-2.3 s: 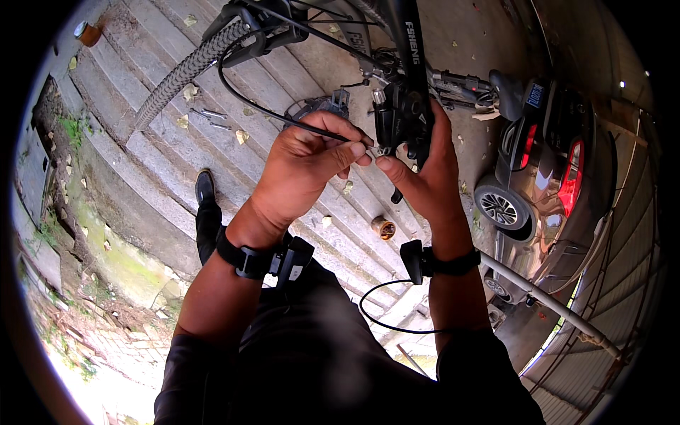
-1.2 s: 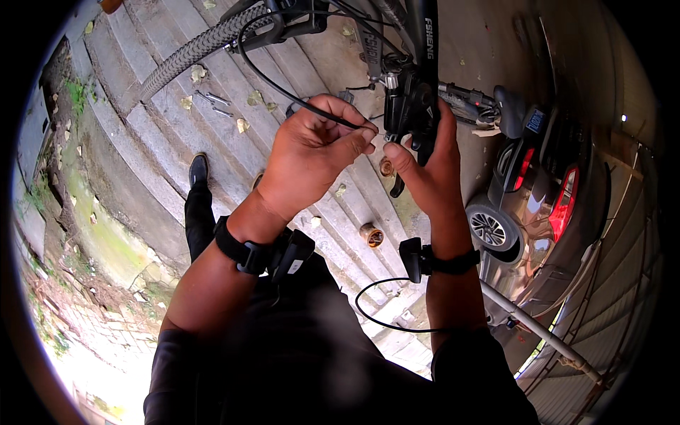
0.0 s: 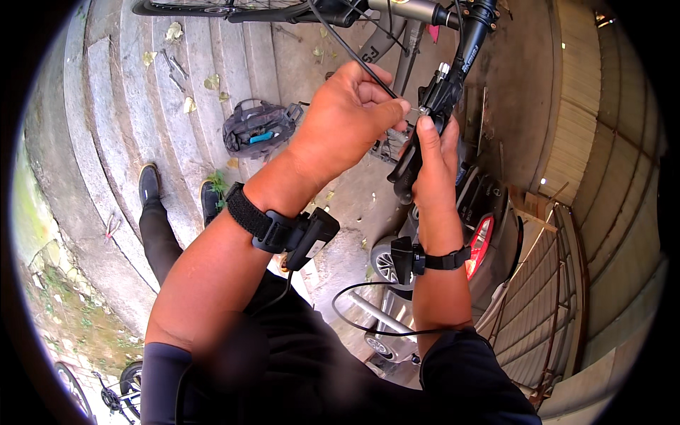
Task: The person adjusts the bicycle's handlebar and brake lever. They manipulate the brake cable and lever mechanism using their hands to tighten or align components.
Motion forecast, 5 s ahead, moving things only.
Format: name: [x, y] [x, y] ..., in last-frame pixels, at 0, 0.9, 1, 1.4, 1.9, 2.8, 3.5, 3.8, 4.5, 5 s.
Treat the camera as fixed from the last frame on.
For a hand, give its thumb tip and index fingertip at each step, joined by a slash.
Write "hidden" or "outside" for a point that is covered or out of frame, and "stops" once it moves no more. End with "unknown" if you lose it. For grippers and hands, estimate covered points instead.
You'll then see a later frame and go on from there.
black brake cable: [329, 30] [306, 27] [301, 32] [291, 42] [300, 65] [299, 52] [303, 51] [307, 56] [336, 39] [348, 13]
grey bicycle with black handlebar: [414, 27] [414, 26] [416, 26] [415, 24] [419, 26] [420, 23] [421, 22] [421, 22] [428, 31] [429, 38]
left hand: [406, 105]/[391, 87] [390, 123]/[399, 115] [393, 125]/[400, 117] [390, 122]/[399, 115] [393, 121]/[388, 115] [391, 119]/[386, 115] [390, 127]/[383, 123] [391, 133]/[384, 128] [388, 125]/[384, 123] [380, 107]/[384, 107]
right hand: [424, 119]/[427, 108] [417, 125]/[426, 112] [419, 125]/[426, 111] [415, 123]/[428, 109] [412, 124]/[428, 109] [413, 125]/[428, 108] [409, 131]/[429, 112] [410, 134]/[431, 113] [389, 145]/[427, 114] [376, 148]/[431, 112]

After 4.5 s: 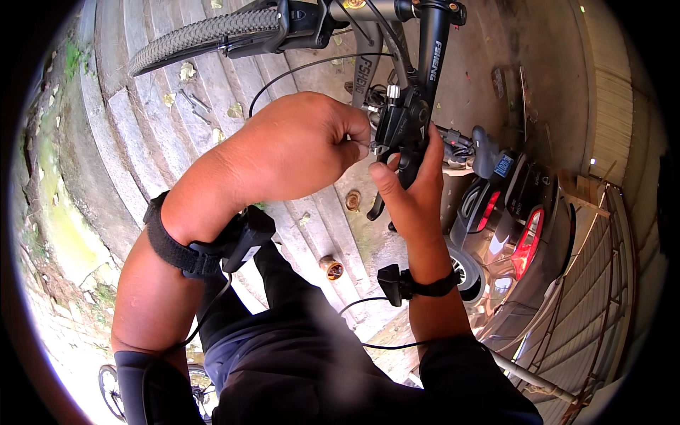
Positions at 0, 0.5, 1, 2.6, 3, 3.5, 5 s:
black brake cable: [278, 78] [275, 49] [269, 63] [263, 106] [275, 123] [272, 121] [249, 105]
grey bicycle with black handlebar: [391, 27] [397, 35] [395, 35] [377, 28] [381, 32] [380, 30] [365, 35]
left hand: [355, 151]/[352, 149] [341, 134]/[346, 133] [345, 140]/[350, 137] [365, 176]/[367, 165] [375, 194]/[374, 182] [370, 193]/[374, 174] [365, 153]/[357, 150]
right hand: [370, 167]/[420, 121] [362, 171]/[423, 117] [368, 167]/[426, 118] [387, 173]/[447, 137] [391, 191]/[454, 142] [392, 191]/[449, 146] [399, 165]/[443, 130]

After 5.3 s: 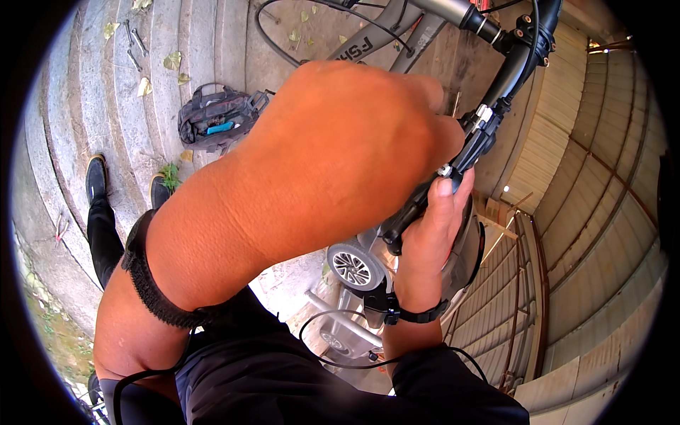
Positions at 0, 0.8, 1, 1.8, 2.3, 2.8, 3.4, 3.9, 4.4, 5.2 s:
black brake cable: [258, 23] [375, 21] [342, 29] [257, 65] [240, 65] [231, 62] [230, 65] [224, 68] [221, 63] [235, 36]
left hand: [403, 149]/[410, 147] [401, 142]/[406, 139] [400, 146]/[406, 146] [388, 223]/[416, 196] [391, 208]/[410, 185] [400, 214]/[415, 189] [394, 218]/[405, 200] [398, 214]/[402, 199] [385, 197]/[391, 184] [161, 258]/[204, 227]
right hand: [442, 172]/[460, 143] [439, 174]/[456, 144] [444, 176]/[455, 142] [452, 196]/[447, 157] [435, 200]/[440, 159] [436, 200]/[450, 158] [438, 194]/[433, 164] [430, 201]/[446, 158] [429, 195]/[447, 155] [396, 183]/[432, 141]

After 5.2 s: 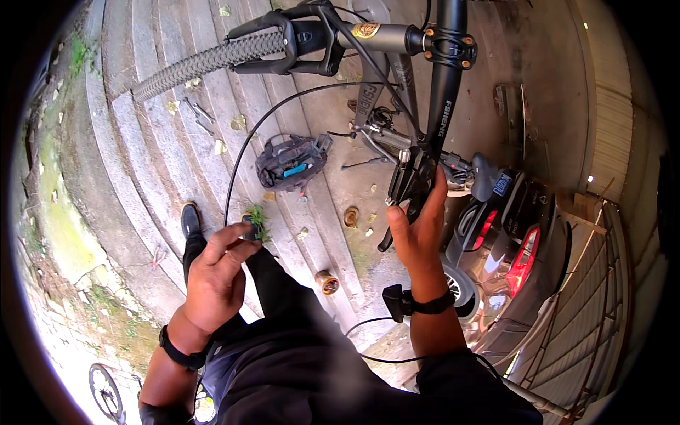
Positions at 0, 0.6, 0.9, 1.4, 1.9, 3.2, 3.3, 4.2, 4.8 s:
black brake cable: [266, 116] [190, 82] [201, 43] [227, 59] [240, 55] stops
grey bicycle with black handlebar: [395, 53] [398, 59] [392, 54] [383, 50] [381, 52] [393, 47] [424, 40] [418, 43] [423, 49]
left hand: [232, 266]/[255, 248] [100, 173]/[103, 147] [88, 112]/[102, 90] [94, 113]/[102, 110] [76, 78]/[85, 84] outside outside outside outside
right hand: [385, 209]/[431, 162] [382, 196]/[424, 155] [383, 191]/[423, 153] [381, 187]/[413, 156] [389, 171]/[418, 155] [365, 172]/[426, 153] [362, 172]/[424, 155] [364, 177]/[418, 156] [363, 178]/[418, 159]

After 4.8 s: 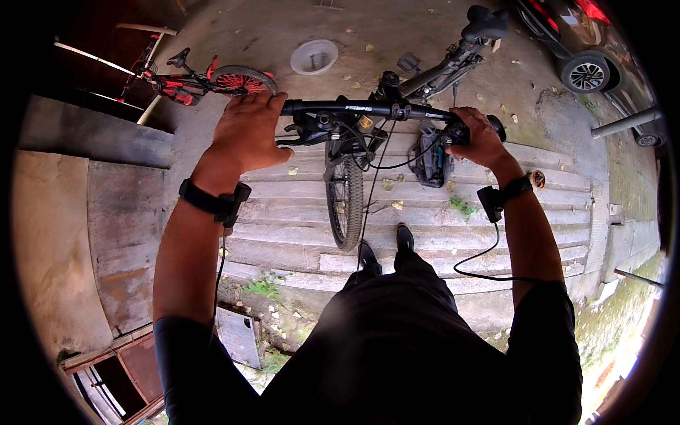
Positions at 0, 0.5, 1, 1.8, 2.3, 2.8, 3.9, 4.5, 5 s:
left hand: [280, 149]/[282, 92] [280, 146]/[281, 93] [280, 146]/[280, 93] [279, 145]/[283, 95] [282, 148]/[282, 97] [290, 141]/[282, 93] [297, 132]/[283, 91] [298, 132]/[283, 90] [299, 126]/[283, 84]
right hand: [451, 151]/[452, 110] [461, 156]/[470, 114] [412, 198]/[417, 184] [341, 150]/[336, 147] [335, 134]/[334, 137] [339, 132]/[335, 136] [340, 125]/[338, 131] [333, 133]/[330, 135] [332, 127]/[331, 131]

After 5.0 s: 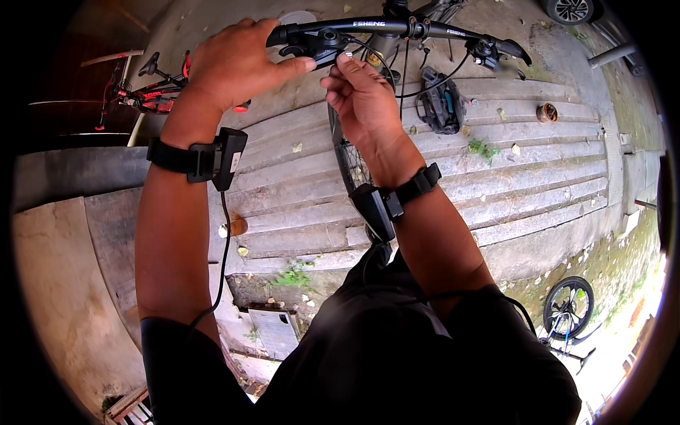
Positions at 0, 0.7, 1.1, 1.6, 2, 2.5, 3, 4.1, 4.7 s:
right hand: [343, 55]/[342, 61] [340, 49]/[343, 62] [337, 46]/[339, 63] [340, 44]/[341, 58] [348, 51]/[340, 65] [339, 53]/[337, 61] [339, 55]/[337, 58] [348, 42]/[347, 57] [349, 42]/[352, 60]

